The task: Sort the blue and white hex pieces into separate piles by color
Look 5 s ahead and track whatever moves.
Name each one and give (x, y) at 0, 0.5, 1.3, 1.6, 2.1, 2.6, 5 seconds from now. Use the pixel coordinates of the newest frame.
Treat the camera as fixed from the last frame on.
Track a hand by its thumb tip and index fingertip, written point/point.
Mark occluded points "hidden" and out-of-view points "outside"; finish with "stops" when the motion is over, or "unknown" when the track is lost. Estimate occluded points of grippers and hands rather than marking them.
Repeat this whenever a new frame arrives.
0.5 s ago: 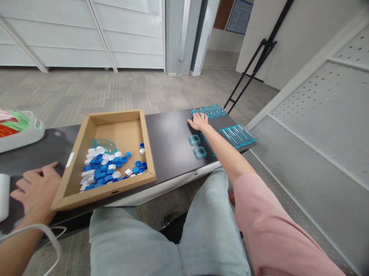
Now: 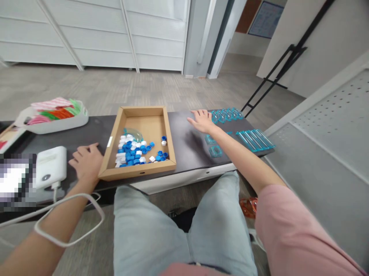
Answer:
teal curved track piece: (133, 134) (132, 131) (181, 110) (202, 120) (205, 117) stops
left hand: (94, 149)/(96, 146) (106, 148)/(100, 143) (104, 148)/(103, 143) (95, 149)/(100, 144) (96, 151)/(98, 143) (90, 151)/(93, 146) (137, 180)/(118, 143)
right hand: (188, 118)/(190, 112) (139, 143)/(137, 142) (186, 119)/(181, 117) (206, 125)/(201, 124) (205, 124)/(204, 122) (210, 145)/(206, 141) (212, 210)/(207, 204)

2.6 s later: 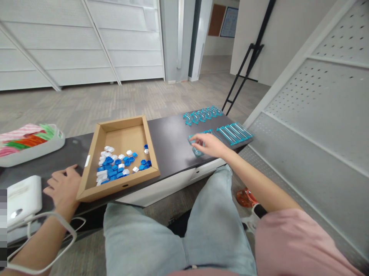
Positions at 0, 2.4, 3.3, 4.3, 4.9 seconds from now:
blue hex piece: hidden hidden hidden (119, 170) (115, 146)
left hand: (70, 175)/(74, 169) (100, 195)/(76, 163) (90, 164)/(74, 159) (85, 164)/(77, 159) (84, 166)/(75, 161)
right hand: (192, 145)/(188, 143) (205, 208)/(200, 204) (125, 171)/(124, 175) (117, 175)/(114, 173) (117, 152)/(113, 144)

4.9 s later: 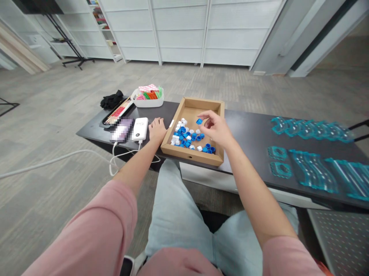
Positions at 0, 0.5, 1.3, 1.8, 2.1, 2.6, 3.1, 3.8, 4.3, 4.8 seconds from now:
blue hex piece: (199, 121) (234, 120) (224, 126) stops
blue hex piece: (214, 133) (214, 133) (214, 133) (214, 133) (214, 133) (206, 127) (228, 115) (228, 117) stops
blue hex piece: hidden (202, 136) (202, 136) (202, 136) (202, 136) (202, 136) (202, 136) (202, 136) (203, 137) (221, 112)
left hand: (168, 126)/(164, 119) (163, 125)/(161, 120) (162, 124)/(161, 121) (162, 124)/(162, 120) (163, 124)/(163, 119) (163, 125)/(162, 120) (161, 118)/(160, 116) (180, 102)/(178, 98) (182, 103)/(181, 101) (180, 104)/(180, 102)
right hand: (199, 127)/(198, 119) (231, 122)/(236, 118) (227, 123)/(225, 116) (223, 121)/(222, 118) (217, 121)/(215, 119) (204, 131)/(206, 130) (228, 113)/(226, 114) (212, 120)/(212, 120) (204, 137)/(203, 137) (218, 113)/(216, 109)

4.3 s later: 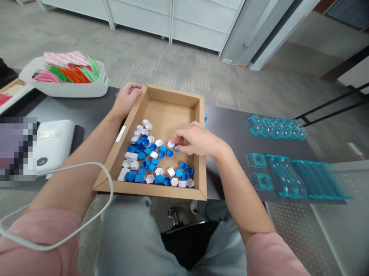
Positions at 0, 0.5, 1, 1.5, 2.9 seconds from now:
blue hex piece: (176, 148) (199, 112) (208, 119) hidden (209, 124)
right hand: (177, 147)/(176, 148) (195, 114)/(193, 107) (210, 121)/(212, 119) (198, 114)/(198, 112) (212, 111)/(213, 105)

